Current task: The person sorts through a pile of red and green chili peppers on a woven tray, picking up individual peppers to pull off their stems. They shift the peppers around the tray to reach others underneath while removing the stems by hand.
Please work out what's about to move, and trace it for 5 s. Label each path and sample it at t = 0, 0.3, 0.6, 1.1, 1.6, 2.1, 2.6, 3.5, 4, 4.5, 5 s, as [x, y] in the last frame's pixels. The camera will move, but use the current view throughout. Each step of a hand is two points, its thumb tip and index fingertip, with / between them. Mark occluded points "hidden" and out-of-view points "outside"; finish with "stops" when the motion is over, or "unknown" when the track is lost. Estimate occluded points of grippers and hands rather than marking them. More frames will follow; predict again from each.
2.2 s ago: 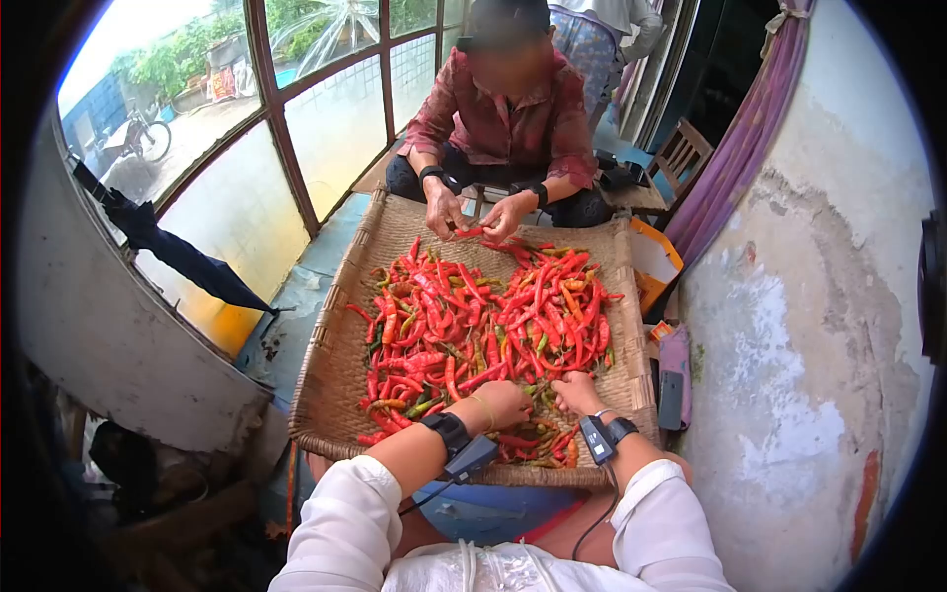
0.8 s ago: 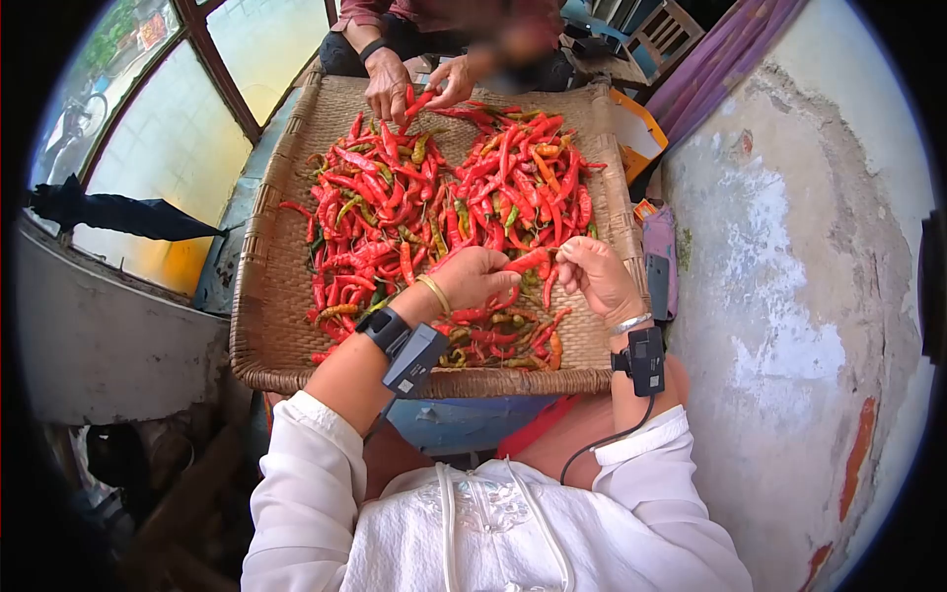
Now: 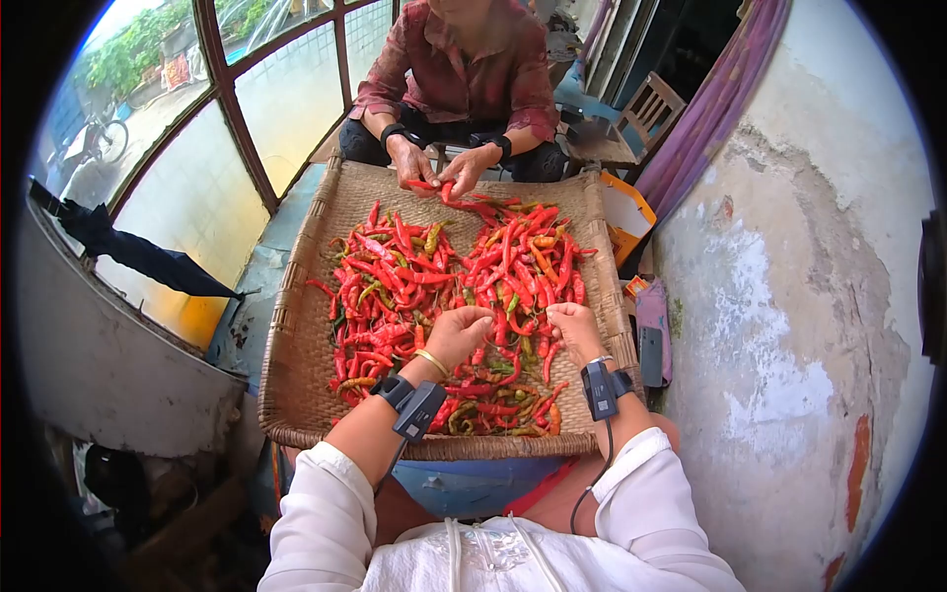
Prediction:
slender red chili pepper: [516, 289] [519, 300] [519, 352] hidden hidden hidden hidden hidden hidden hidden hidden
left hand: [488, 318]/[493, 316] [501, 336]/[505, 314] [503, 348]/[507, 333] [476, 324]/[474, 318] [490, 343]/[490, 335] [491, 322]/[489, 333] [453, 288]/[461, 293] [416, 270]/[427, 272] [424, 314]/[418, 291] [438, 313]/[432, 310] [468, 298]/[465, 291]
right hand: [548, 312]/[547, 311] [535, 332]/[539, 327] [537, 358]/[537, 353] [543, 338]/[537, 334] [516, 313]/[514, 303] [495, 359]/[498, 319] [500, 344]/[499, 327] [528, 327]/[525, 325] [508, 359]/[517, 353] [512, 343]/[513, 338] [534, 320]/[529, 315]

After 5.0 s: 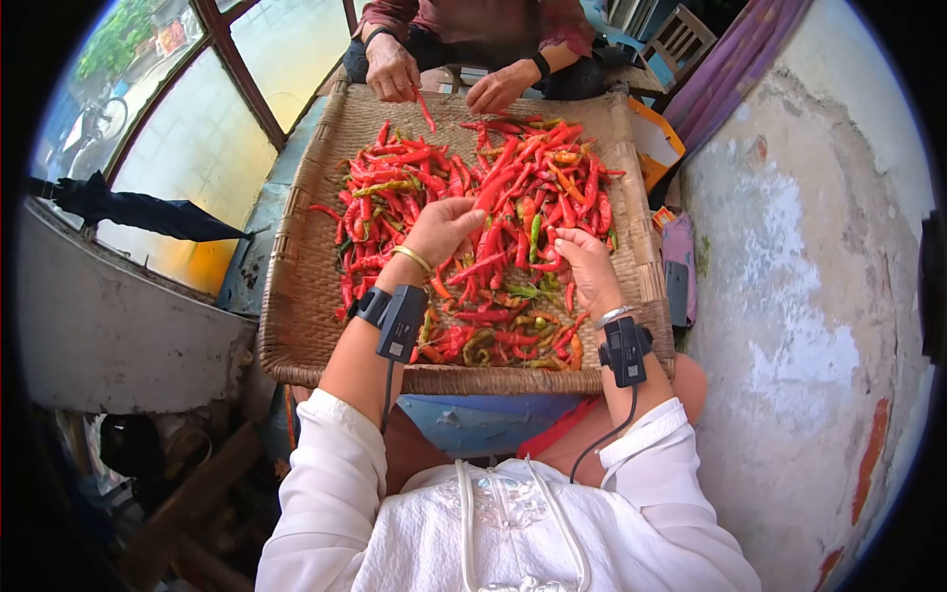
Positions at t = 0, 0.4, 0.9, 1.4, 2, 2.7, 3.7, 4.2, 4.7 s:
left hand: [483, 214]/[481, 208] [523, 250]/[528, 250] [486, 234]/[480, 228] [511, 283]/[510, 271] [489, 213]/[492, 222] [514, 261]/[513, 251] [518, 256]/[528, 235] [536, 284]/[537, 268] [443, 182]/[452, 178]
right hand: [558, 240]/[551, 235] [533, 252]/[529, 248] [549, 240]/[544, 244] [517, 267]/[516, 263] [601, 214]/[601, 211] [589, 231]/[599, 235] [550, 284]/[551, 291] [563, 302]/[560, 298] [568, 303]/[571, 292]

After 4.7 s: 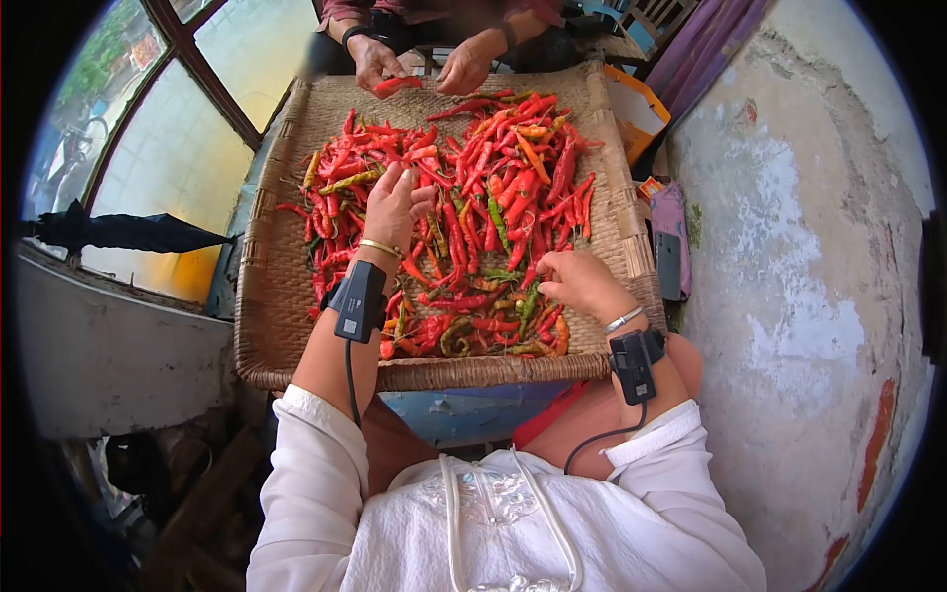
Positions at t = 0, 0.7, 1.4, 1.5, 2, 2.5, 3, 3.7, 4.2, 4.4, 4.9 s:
orange chili pepper: hidden hidden hidden hidden hidden hidden [531, 243] [477, 192] hidden hidden hidden
green chili pepper: hidden hidden hidden hidden hidden hidden hidden hidden hidden [488, 275] [485, 313]
left hand: [402, 169]/[413, 163] [501, 260]/[504, 239] [424, 188]/[432, 188] [462, 213]/[464, 207] [512, 264]/[516, 249] [418, 168]/[441, 171] [499, 262]/[499, 259] [467, 212]/[469, 229] [454, 210]/[458, 207] [478, 286]/[476, 261] [478, 320]/[475, 305]
right hand: [546, 286]/[549, 274] [520, 255]/[521, 244] [532, 260]/[523, 237] [532, 256]/[525, 240] [518, 239]/[524, 253] [528, 236]/[536, 236] [535, 255]/[546, 253] [543, 232]/[538, 236] [509, 285]/[511, 271] [511, 287]/[515, 278] [496, 319]/[495, 316]

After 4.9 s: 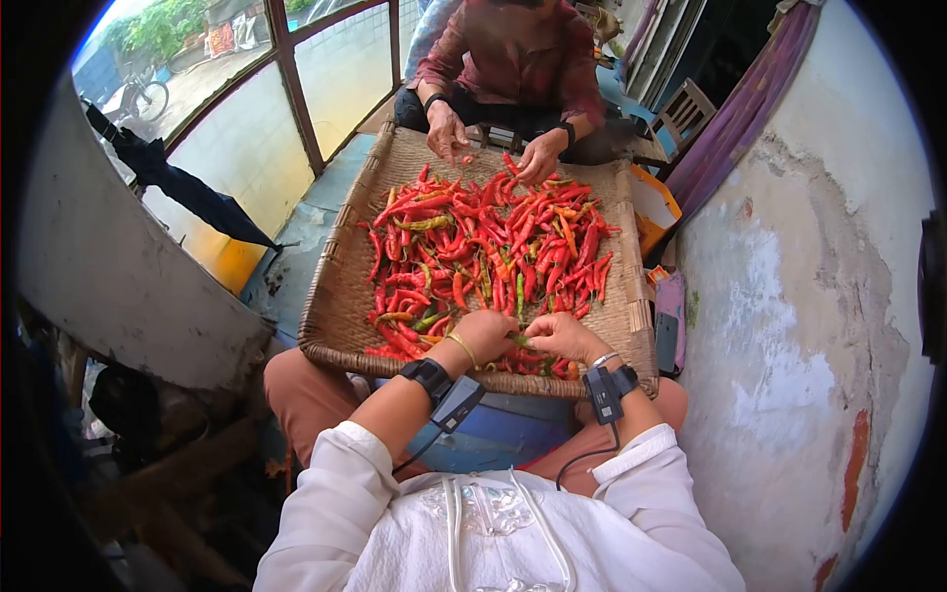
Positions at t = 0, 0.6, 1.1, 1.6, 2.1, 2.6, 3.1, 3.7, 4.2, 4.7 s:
green chili pepper: [519, 339] [522, 286] hidden hidden hidden hidden hidden hidden hidden hidden
long red chili pepper: hidden hidden [437, 268] [491, 275] [489, 285] hidden hidden hidden hidden hidden
red chili pepper: hidden hidden hidden hidden hidden hidden hidden [492, 313] [517, 261] hidden
left hand: [513, 343]/[511, 333] [467, 326]/[463, 322] [471, 333]/[473, 332] [479, 312]/[471, 304] [472, 323]/[457, 324] [459, 346]/[460, 338] [464, 356]/[468, 346] [485, 320]/[497, 295] [466, 338]/[462, 327] [465, 341]/[469, 328]
right hand: [529, 342]/[527, 342] [533, 298]/[533, 294] [449, 278]/[451, 267] [486, 287]/[483, 290] [498, 267]/[498, 273] [535, 309]/[531, 294] [522, 300]/[531, 287] [504, 324]/[497, 327] [531, 256]/[525, 251] [561, 273]/[551, 259]

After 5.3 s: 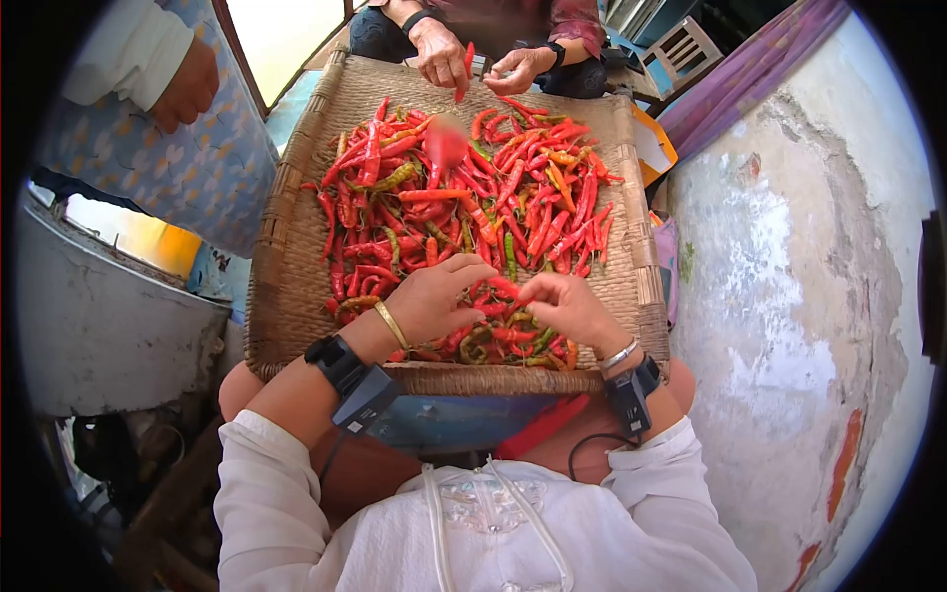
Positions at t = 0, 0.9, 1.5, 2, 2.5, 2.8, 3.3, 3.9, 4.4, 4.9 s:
orange-red chili pepper: hidden hidden [516, 315] [508, 295] hidden hidden hidden hidden hidden hidden
left hand: [483, 310]/[493, 281] [461, 337]/[460, 327] [485, 330]/[495, 302] [492, 326]/[478, 337] [557, 236]/[546, 225] [573, 255]/[562, 217] [551, 260]/[551, 265] [537, 263]/[528, 279] [567, 288]/[568, 268] [553, 281]/[552, 276]
right hand: [532, 305]/[525, 299] [538, 253]/[534, 247] [529, 315]/[523, 303] [587, 281]/[574, 271] [633, 242]/[627, 238] [624, 243]/[619, 238] [604, 247]/[597, 242] [606, 244]/[597, 241] [621, 244]/[613, 237] [601, 246]/[594, 240]

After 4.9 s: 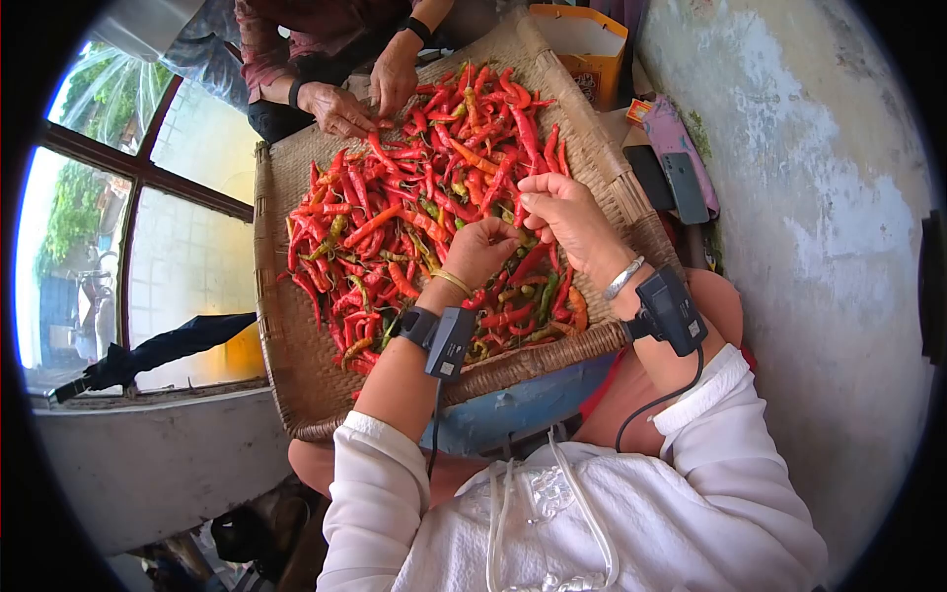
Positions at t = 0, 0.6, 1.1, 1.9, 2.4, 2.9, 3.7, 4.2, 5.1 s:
wrinkled red chili pepper: hidden [533, 241] [520, 259] hidden hidden hidden hidden hidden hidden
left hand: [518, 247]/[517, 241] [523, 259]/[525, 247] [503, 265]/[506, 249] [488, 274]/[486, 263] [532, 218]/[526, 190] [541, 226]/[537, 198] [497, 220]/[505, 210] [510, 243]/[505, 202] [462, 198]/[472, 216]
right hand: [524, 195]/[520, 189] [521, 207]/[523, 188] [510, 227]/[508, 218] [518, 211]/[518, 203] [553, 174]/[546, 168] [540, 180]/[533, 177] [505, 219]/[500, 210] [512, 208]/[514, 219] [498, 220]/[492, 216]

